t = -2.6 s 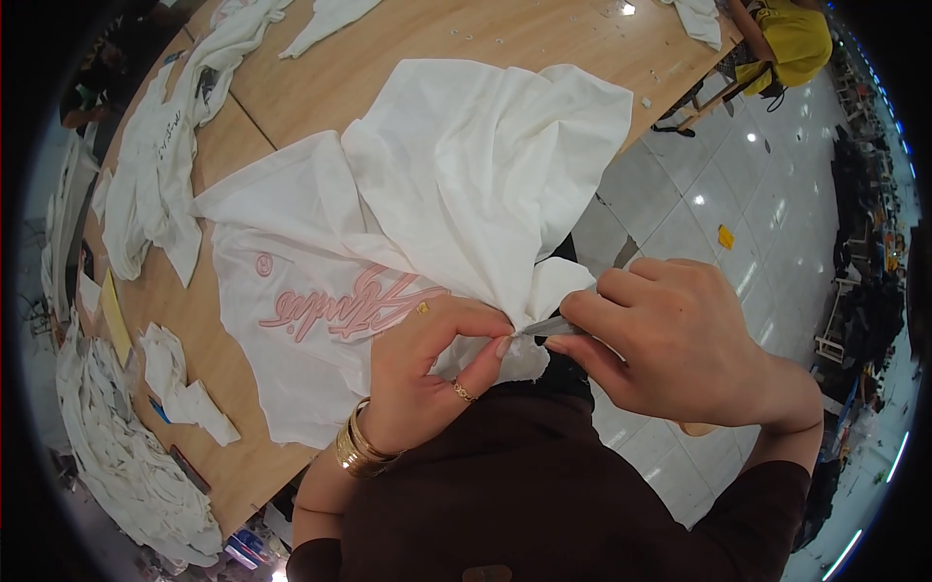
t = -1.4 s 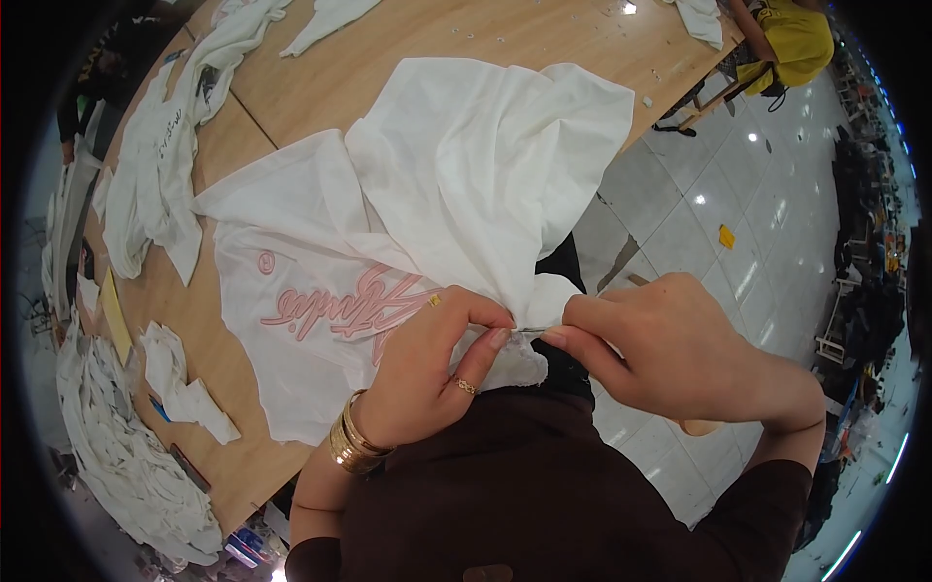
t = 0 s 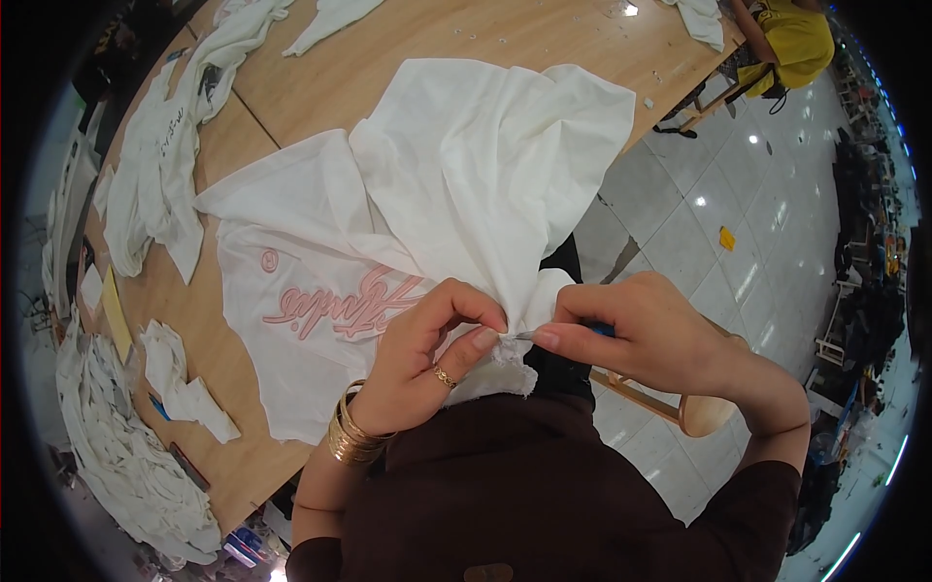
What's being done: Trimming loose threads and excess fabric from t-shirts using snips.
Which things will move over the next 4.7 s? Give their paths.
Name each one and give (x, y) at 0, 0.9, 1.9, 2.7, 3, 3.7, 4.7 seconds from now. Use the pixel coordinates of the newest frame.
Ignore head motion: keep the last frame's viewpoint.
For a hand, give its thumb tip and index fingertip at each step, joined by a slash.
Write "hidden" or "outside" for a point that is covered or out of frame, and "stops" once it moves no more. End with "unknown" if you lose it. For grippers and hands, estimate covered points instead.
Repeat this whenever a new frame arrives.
blue-handled thread snips: (536, 336) (546, 332) (536, 333) (584, 304) (570, 367) (578, 377) (543, 318)
right hand: (544, 338)/(587, 343) (543, 350)/(597, 328) (551, 343)/(609, 330) (531, 328)/(550, 294) (530, 326)/(527, 315) (538, 338)/(536, 319) (588, 310)/(575, 298)

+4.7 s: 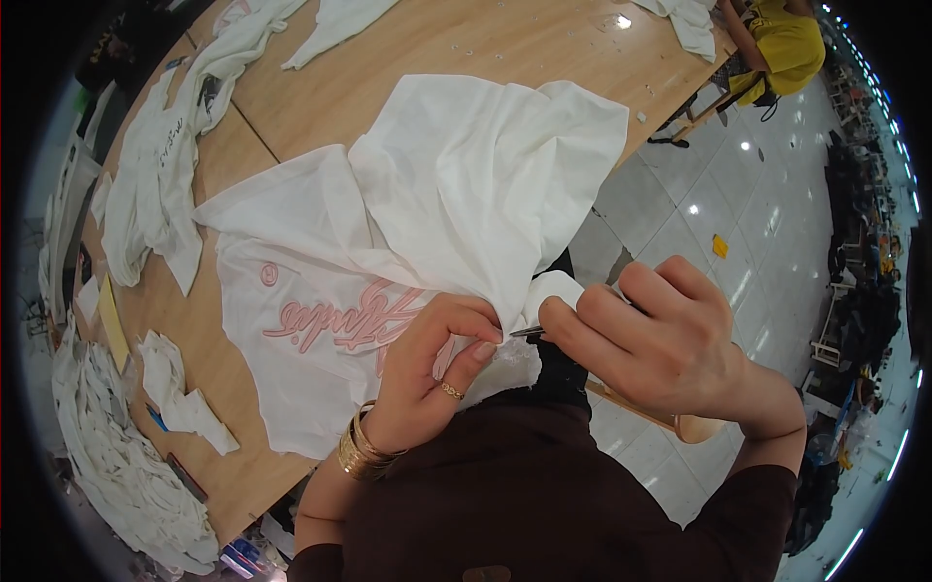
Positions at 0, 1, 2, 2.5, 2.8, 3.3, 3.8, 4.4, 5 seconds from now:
white t-shirt with pink lettering: (431, 239) (433, 244) (437, 228) (379, 243) stops
blue-handled thread snips: (540, 332) (550, 339) (548, 330) (574, 312) (587, 304) (555, 303) (565, 306) (557, 290) (556, 291)
left hand: (487, 346)/(491, 336) (489, 349)/(493, 339) (506, 336)/(511, 325) (520, 317)/(522, 306) (500, 301)/(510, 289) (503, 321)/(514, 302) (507, 334)/(511, 317) (499, 318)/(501, 306) (497, 322)/(501, 307)
right hand: (583, 323)/(571, 312) (581, 346)/(599, 331) (581, 351)/(608, 328) (549, 336)/(561, 319) (537, 304)/(538, 329) (546, 319)/(531, 319) (557, 337)/(542, 317) (542, 321)/(530, 303) (541, 320)/(531, 306)

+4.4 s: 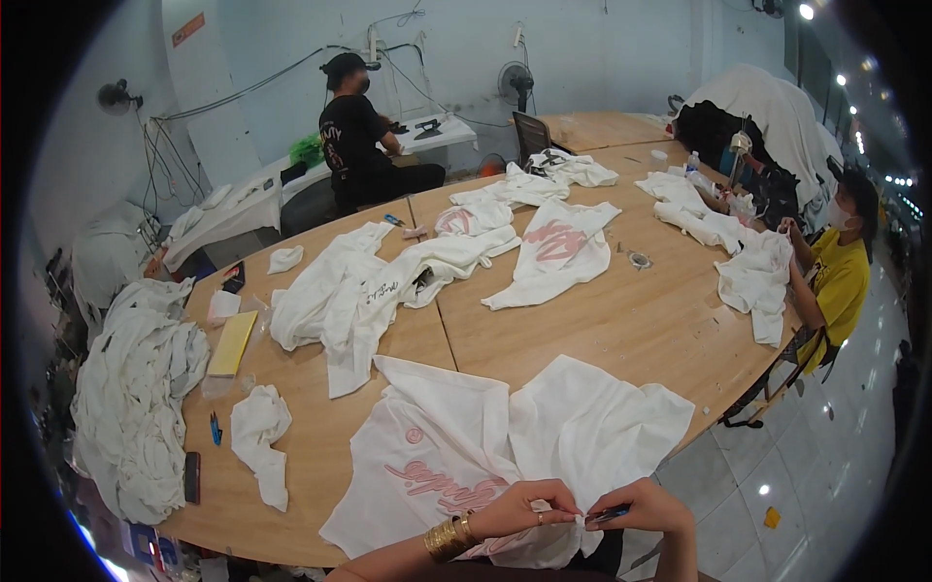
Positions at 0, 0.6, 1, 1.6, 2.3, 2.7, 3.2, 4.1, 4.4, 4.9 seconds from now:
white t-shirt with pink lettering: (517, 448) (517, 451) (516, 447) (542, 451) (556, 467) (552, 463) stops
blue-handled thread snips: (610, 514) (609, 515) (611, 506) (604, 501) (597, 538) (593, 537) (591, 540) hidden hidden (604, 527)
left hand: (570, 518)/(573, 514) (567, 521)/(572, 515) (565, 515)/(567, 510) (556, 500)/(564, 491) (575, 532)/(576, 526) (573, 529)/(573, 522) (579, 531)/(576, 528) (587, 537)/(585, 535) (586, 539)/(586, 536) (580, 519)/(574, 518)
right hand: (594, 529)/(590, 519) (593, 529)/(590, 521) (592, 526)/(592, 515) (591, 512)/(590, 499) (608, 545)/(614, 535) (596, 532)/(595, 550) (595, 543)/(613, 546) (594, 542)/(609, 560) (594, 546)/(607, 557) (595, 538)/(601, 540)

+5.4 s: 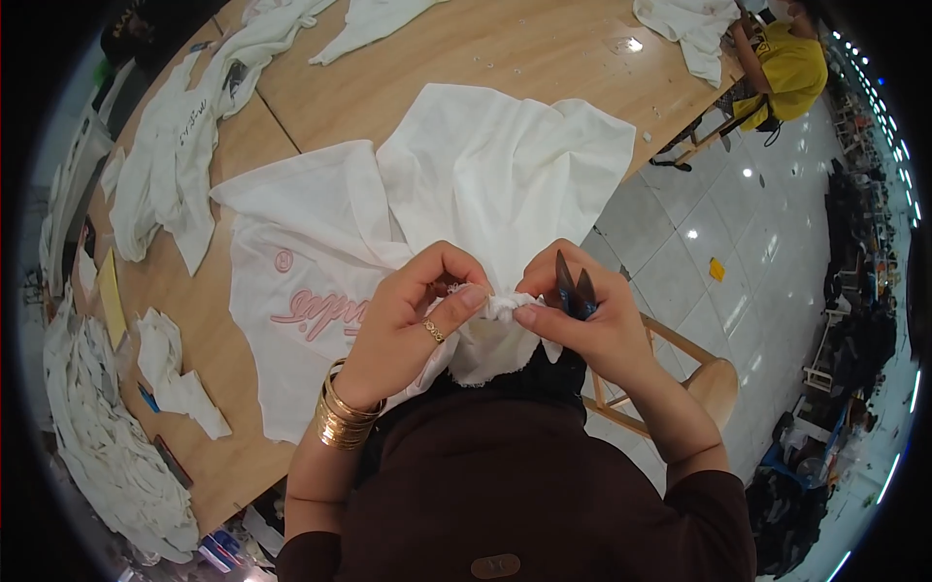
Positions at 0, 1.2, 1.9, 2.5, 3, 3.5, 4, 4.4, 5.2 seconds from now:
blue-handled thread snips: (574, 294) (573, 277) (563, 272) (568, 262) (586, 261) (548, 326) (557, 309) stops
left hand: (479, 293)/(477, 290) (505, 324)/(493, 301) (499, 313)/(496, 300) (498, 315)/(492, 303) (490, 300)/(492, 304) (495, 295)/(496, 301) (496, 299)/(499, 302) stops
right hand: (521, 317)/(526, 304) (538, 302)/(547, 298) (527, 301)/(538, 300) (532, 296)/(532, 296) (550, 279)/(552, 246) (544, 358)/(560, 304) (548, 331)/(562, 294) (545, 331)/(560, 298) (550, 323)/(566, 295)

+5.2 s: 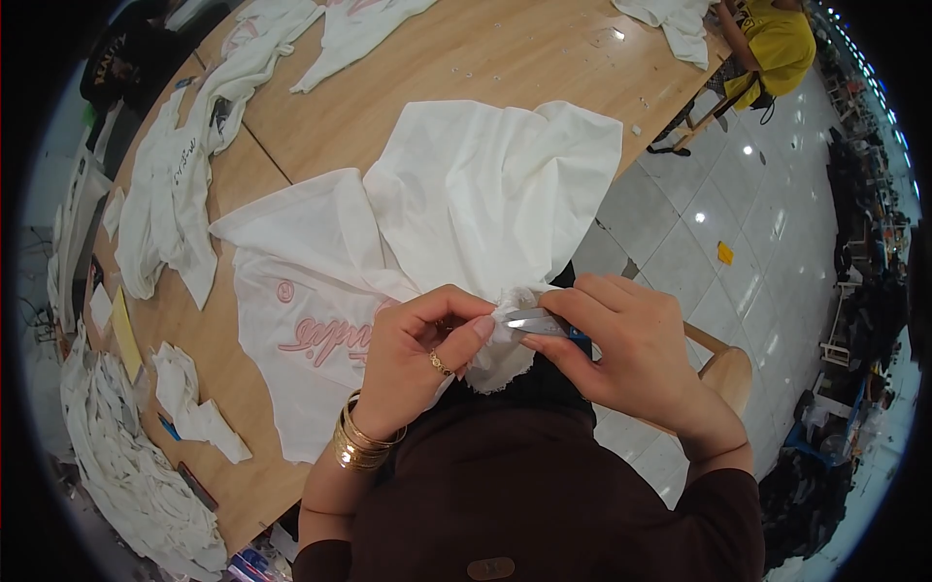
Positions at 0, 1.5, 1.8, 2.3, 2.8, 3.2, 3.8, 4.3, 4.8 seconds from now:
blue-handled thread snips: (545, 323) (542, 320) (539, 320) (538, 326) (539, 321) (538, 321) (549, 311) (536, 320) (513, 314)
right hand: (538, 341)/(553, 312) (534, 339)/(547, 310) (534, 335)/(556, 317) (529, 345)/(546, 323) (535, 338)/(554, 318) (528, 339)/(545, 313) (534, 324)/(552, 310) (532, 335)/(558, 321) (529, 327)/(532, 324)

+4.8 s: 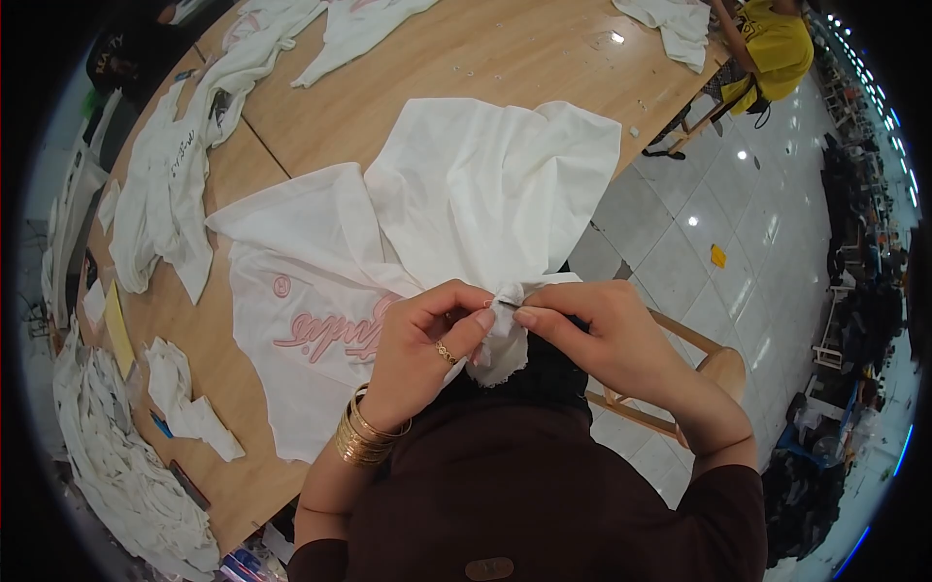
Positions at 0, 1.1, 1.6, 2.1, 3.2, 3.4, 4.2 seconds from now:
blue-handled thread snips: (515, 307) (538, 311) (546, 314) (529, 321) (507, 316) stops
left hand: (487, 315)/(496, 311) (486, 320)/(495, 313) (479, 306)/(481, 312) stops
right hand: (532, 320)/(533, 318) (532, 327)/(548, 309) (530, 332)/(544, 315) (530, 338)/(552, 328) (522, 322)/(536, 335) (521, 326)/(540, 337) (527, 326)/(545, 330)

